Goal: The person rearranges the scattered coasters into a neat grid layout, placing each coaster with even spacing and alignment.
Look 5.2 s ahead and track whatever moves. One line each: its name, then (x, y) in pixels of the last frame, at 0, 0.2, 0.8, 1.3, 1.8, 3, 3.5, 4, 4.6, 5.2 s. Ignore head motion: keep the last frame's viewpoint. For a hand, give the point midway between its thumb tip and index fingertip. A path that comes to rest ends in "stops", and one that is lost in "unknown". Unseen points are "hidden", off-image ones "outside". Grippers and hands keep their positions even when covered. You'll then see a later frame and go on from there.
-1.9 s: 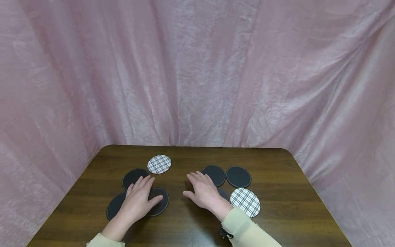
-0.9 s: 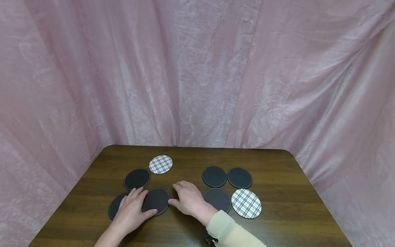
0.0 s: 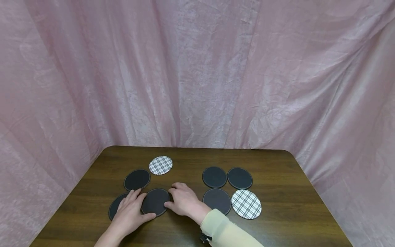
dark brown round coaster: (156, 202) (156, 202) (155, 204) (156, 203) (159, 201) (185, 192) (188, 197) stops
left hand: (151, 203) (150, 204) (149, 207) (149, 206) (152, 203) (175, 195) (179, 199) (179, 200) (178, 200) (179, 203)
right hand: (166, 197) (165, 197) (165, 198) (166, 195) (169, 192) (194, 185) (197, 188) (198, 191) stops

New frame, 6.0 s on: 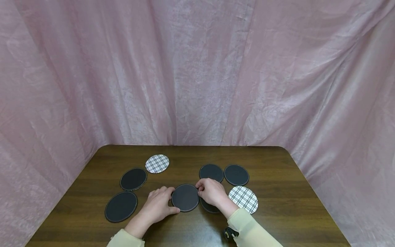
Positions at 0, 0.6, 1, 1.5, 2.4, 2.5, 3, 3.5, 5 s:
left hand: (176, 200) (176, 199) (171, 187) (163, 173) (151, 161) (151, 160) (149, 161) (149, 164) (156, 170)
right hand: (196, 190) (195, 188) (190, 180) (181, 172) (173, 162) (173, 162) (169, 165) (165, 169) (171, 172)

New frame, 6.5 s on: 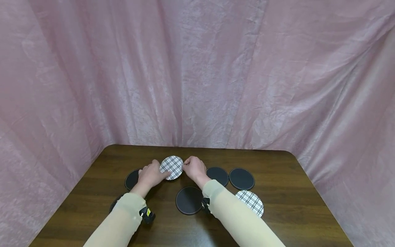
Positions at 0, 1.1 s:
white plaid round coaster: (172, 167) (188, 169)
left hand: (163, 170) (178, 170)
right hand: (182, 164) (198, 164)

